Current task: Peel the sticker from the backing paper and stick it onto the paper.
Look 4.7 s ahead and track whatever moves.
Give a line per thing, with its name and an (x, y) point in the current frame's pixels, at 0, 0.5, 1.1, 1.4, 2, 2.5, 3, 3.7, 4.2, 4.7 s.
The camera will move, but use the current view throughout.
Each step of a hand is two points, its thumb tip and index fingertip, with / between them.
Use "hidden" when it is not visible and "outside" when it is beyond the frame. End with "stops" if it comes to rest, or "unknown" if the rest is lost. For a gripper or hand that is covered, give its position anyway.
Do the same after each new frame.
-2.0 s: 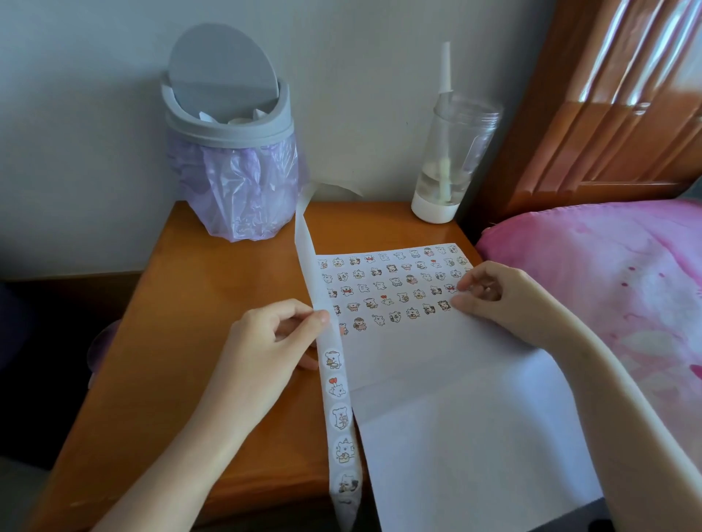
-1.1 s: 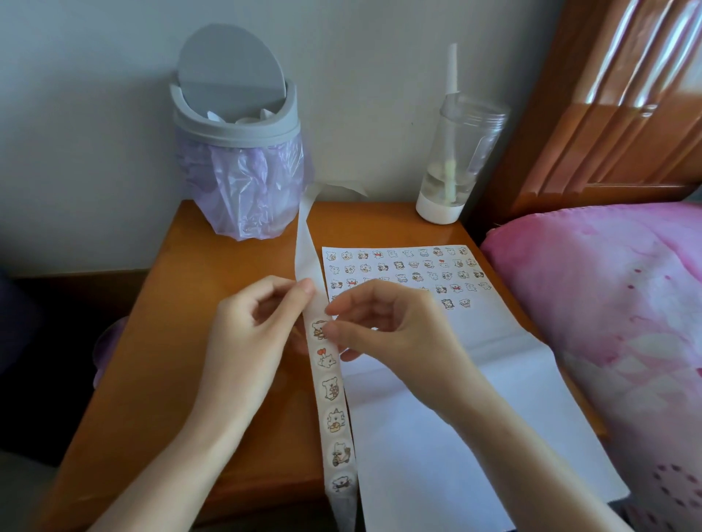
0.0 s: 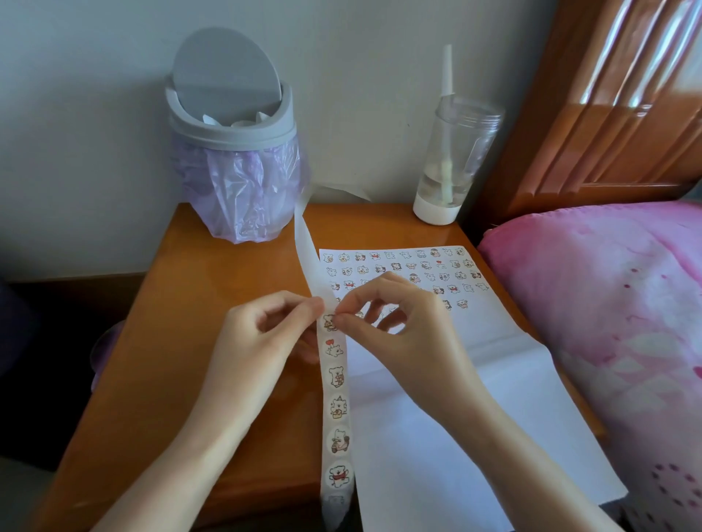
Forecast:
long sticker backing strip: (330, 324) (333, 329) (335, 335) (334, 335) (334, 337) (333, 336) (317, 317) (321, 317) (322, 319) (329, 330)
round cartoon sticker: (330, 322) (486, 267) (481, 301) stops
cartoon sticker with red heart: (333, 348) (337, 352) (339, 358) (338, 360) (338, 362) (336, 358) (321, 334) (323, 322) (324, 325) (404, 272)
white bear cartoon sticker: (336, 376) (341, 380) (341, 387) (340, 388) (340, 390) (338, 387) (326, 362) (326, 349) (328, 354) (333, 354)
round cat cartoon sticker: (338, 407) (343, 410) (342, 416) (341, 418) (341, 421) (340, 417) (330, 391) (331, 375) (331, 381) (336, 382)
brown cartoon sticker: (339, 441) (342, 444) (342, 450) (341, 452) (342, 456) (343, 451) (336, 424) (335, 406) (335, 412) (338, 414)
red-scarf cartoon sticker: (339, 476) (338, 480) (338, 485) (338, 485) (339, 489) (340, 484) (339, 458) (338, 439) (340, 445) (340, 448)
pale outline cartoon sticker: (336, 501) hidden hidden hidden hidden hidden (342, 490) (343, 475) (343, 479) (341, 482)
left hand: (320, 300)/(334, 318) (324, 306)/(338, 318) (328, 314)/(339, 327) (329, 316)/(338, 327) (329, 316)/(337, 332) (324, 313)/(335, 327) (304, 289)/(319, 304) (312, 295)/(325, 316) (315, 294)/(327, 322) (314, 299)/(330, 322)
right hand: (332, 316)/(334, 317) (488, 261)/(486, 269) (480, 296)/(481, 298) (478, 296)/(479, 297) (466, 298)/(477, 294) (481, 282)/(478, 279) (327, 330)/(329, 320) (330, 320)/(326, 315) (328, 321)/(329, 320) (405, 269)/(408, 272)

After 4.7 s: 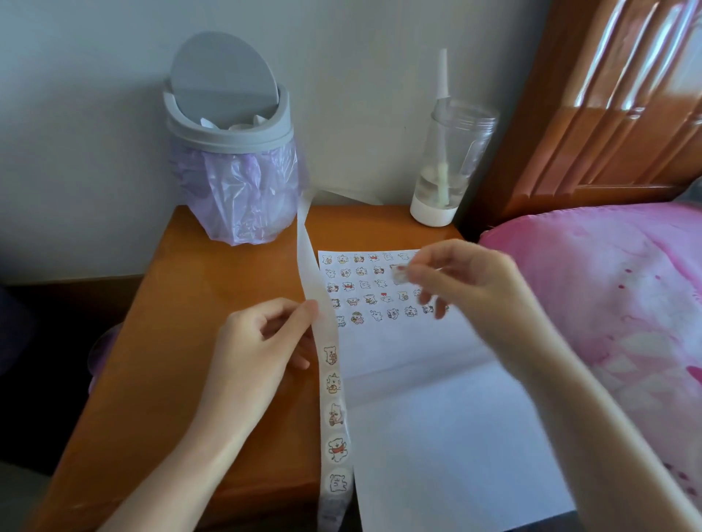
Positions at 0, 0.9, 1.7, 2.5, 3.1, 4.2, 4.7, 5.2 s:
long sticker backing strip: (326, 331) (328, 338) (329, 338) (329, 339) (330, 338) (312, 316) (315, 325) (314, 331)
cartoon sticker with red heart: (400, 273) (494, 297) (491, 300) (489, 298) (488, 296) (481, 301) stops
white bear cartoon sticker: (330, 355) (332, 365) (333, 365) (332, 367) (333, 367) (316, 327) (317, 332) (355, 328)
round cat cartoon sticker: (332, 383) (334, 392) (335, 392) (336, 395) (335, 396) (322, 354) stops
brown cartoon sticker: (335, 415) (336, 423) (337, 423) (338, 427) (339, 427) (329, 382) stops
red-scarf cartoon sticker: (337, 449) (338, 458) (338, 459) (340, 461) (341, 462) (335, 413) (329, 417) (333, 413)
pale outline cartoon sticker: (338, 483) (338, 490) (337, 490) (341, 492) (341, 494) (341, 446) (334, 451) (340, 446)
left hand: (311, 300)/(327, 323) (318, 311)/(330, 332) (319, 311)/(331, 331) (319, 313)/(331, 332) (320, 313)/(330, 334) (293, 283)/(317, 317) (309, 299)/(318, 326) (302, 302)/(313, 327)
right hand: (401, 270)/(404, 273) (495, 292)/(494, 299) (487, 295)/(490, 301) (484, 285)/(491, 289) (483, 287)/(488, 290) (321, 324)/(321, 317) (322, 323)/(319, 328) (354, 318)/(356, 324)

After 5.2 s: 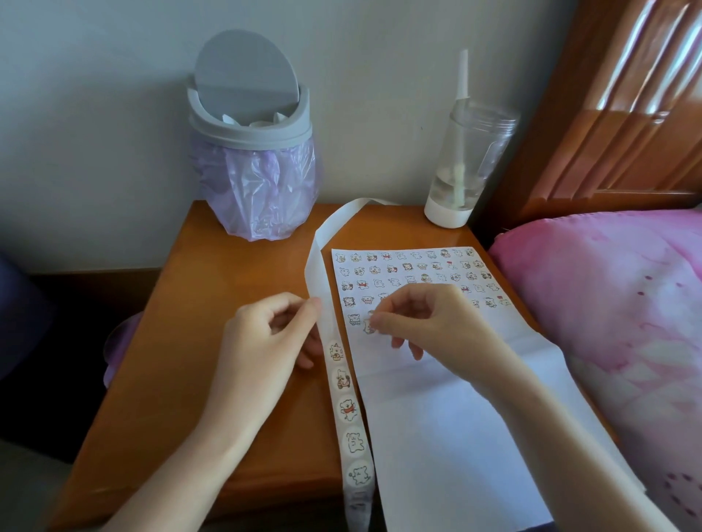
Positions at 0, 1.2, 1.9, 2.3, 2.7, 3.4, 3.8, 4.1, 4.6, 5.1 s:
long sticker backing strip: (330, 328) (332, 329) (332, 330) (327, 321) (321, 316) (330, 323) (331, 323) (334, 329) stops
white bear cartoon sticker: (370, 326) (359, 337) (359, 335) hidden hidden hidden hidden (359, 334) stops
round cat cartoon sticker: (336, 351) (338, 353) (337, 354) (334, 345) (326, 331) (330, 327) (332, 329) (387, 310) (382, 332) (380, 333)
brown cartoon sticker: (342, 378) (344, 381) (344, 383) (340, 372) (333, 358) (338, 353) stops
red-scarf cartoon sticker: (348, 409) (349, 410) (348, 412) (344, 402) (338, 387) (343, 379) stops
pale outline cartoon sticker: (354, 442) (356, 443) (355, 445) (350, 435) (344, 418) (347, 409) stops
white animal cartoon sticker: (360, 475) (361, 476) (359, 478) (355, 468) (350, 451) stops
left hand: (319, 298)/(330, 324) (320, 301)/(331, 324) (321, 301)/(332, 323) (317, 290)/(327, 315) (305, 279)/(320, 308) (324, 298)/(335, 323) stops
right hand: (369, 317)/(371, 322) (360, 326)/(360, 329) (353, 319)/(369, 315) (347, 307)/(348, 313) (330, 332)/(332, 321) (337, 327)/(331, 319) (336, 324)/(337, 326) (386, 301)/(387, 308) (380, 322)/(381, 326) (375, 322)/(380, 327)

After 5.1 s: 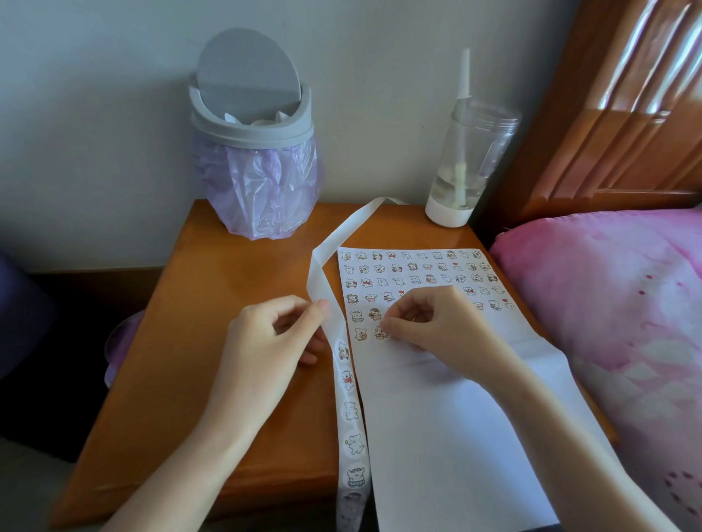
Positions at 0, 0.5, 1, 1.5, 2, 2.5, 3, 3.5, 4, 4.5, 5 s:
long sticker backing strip: (337, 328) (337, 328) (338, 329) (325, 318) (335, 323) (334, 329) (334, 329) (334, 330) (335, 331) (335, 328) (327, 321)
brown cartoon sticker: (342, 351) (342, 351) (343, 352) (329, 336) (337, 327) (389, 303) (408, 326) (402, 328) (401, 329) (399, 330) hidden
red-scarf cartoon sticker: (347, 378) (347, 378) (346, 380) (335, 364) (340, 355) (338, 353) (339, 353) (339, 353) (339, 353) (339, 354) (330, 341)
pale outline cartoon sticker: (350, 410) (350, 411) (348, 411) (339, 394) (344, 383) (342, 382) (343, 381) (345, 382) (343, 382) (343, 382) (330, 370)
white animal cartoon sticker: (354, 444) (354, 445) (349, 445) (344, 425) (347, 415) (346, 413) (346, 413) (347, 414) (347, 413) (345, 413) (330, 402)
left hand: (325, 298)/(333, 324) (327, 299)/(336, 323) (327, 299)/(336, 322) (312, 283)/(322, 313) (327, 297)/(336, 324) (322, 301)/(332, 325) (321, 301)/(331, 327) (322, 299)/(333, 326) (324, 300)/(334, 324) (325, 301)/(335, 323) (317, 286)/(328, 312)
right hand: (376, 321)/(381, 326) (368, 325)/(381, 323) (376, 317)/(381, 312) (333, 334)/(335, 325) (341, 326)/(342, 321) (387, 299)/(389, 298) (405, 319)/(406, 319) (401, 319)/(401, 320) (392, 323)/(400, 322) (391, 320)/(403, 306) (335, 336)/(339, 325)

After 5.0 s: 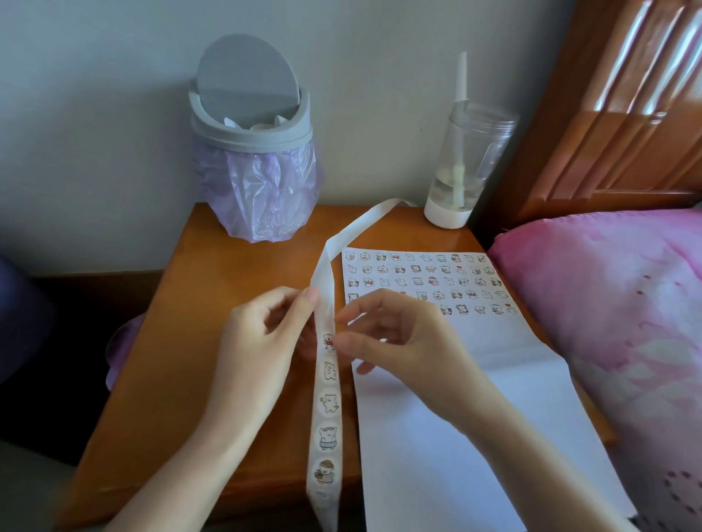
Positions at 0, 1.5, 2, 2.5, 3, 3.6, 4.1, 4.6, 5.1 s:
red-scarf cartoon sticker: (329, 342) (430, 302) (425, 325) (421, 328) (419, 329) hidden hidden hidden (418, 325)
pale outline cartoon sticker: (329, 371) (338, 354) (338, 354) (340, 353) (339, 353) (335, 347) (333, 336) (339, 335) (409, 292)
white animal cartoon sticker: (329, 403) (342, 383) (342, 382) (342, 382) (340, 383) (335, 375) (333, 364) stops
left hand: (316, 287)/(328, 314) (326, 303)/(337, 328) (325, 303)/(337, 326) (326, 302)/(337, 327) (325, 304)/(336, 327) (323, 297)/(335, 317) (312, 283)/(332, 314) (334, 302)/(343, 329) (328, 304)/(339, 328)
right hand: (334, 338)/(338, 326) (428, 300)/(429, 302) (418, 317)/(423, 320) (418, 321)/(422, 320) (409, 319)/(422, 312) (408, 295)/(406, 302) (337, 336)/(337, 324) (345, 335)/(343, 328) (410, 290)/(411, 292)

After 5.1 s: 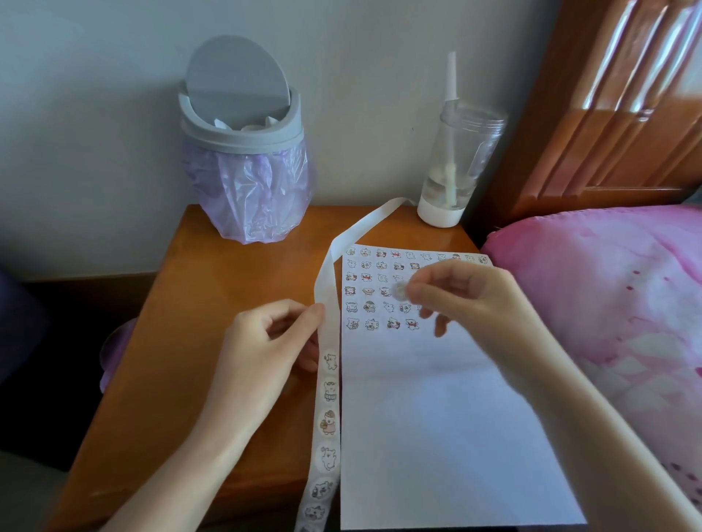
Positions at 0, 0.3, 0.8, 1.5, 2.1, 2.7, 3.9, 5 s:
pale outline cartoon sticker: (400, 291) (438, 315) (431, 323) (430, 323) (429, 324) hidden hidden hidden
white animal cartoon sticker: (330, 361) (332, 361) (332, 361) (331, 361) (331, 361) (326, 341) (339, 328) (337, 331)
left hand: (321, 304)/(331, 328) (323, 305)/(333, 330) (324, 305)/(334, 325) (324, 304)/(335, 326) (323, 305)/(334, 324) (311, 286)/(323, 307) (332, 303)/(345, 320) (328, 305)/(338, 325)
right hand: (401, 289)/(403, 291) (437, 308)/(438, 315) (429, 315)/(433, 318) (422, 314)/(431, 315) (426, 310)/(414, 291) (340, 330)/(336, 322) (344, 329)/(343, 322) (340, 330)/(336, 321)

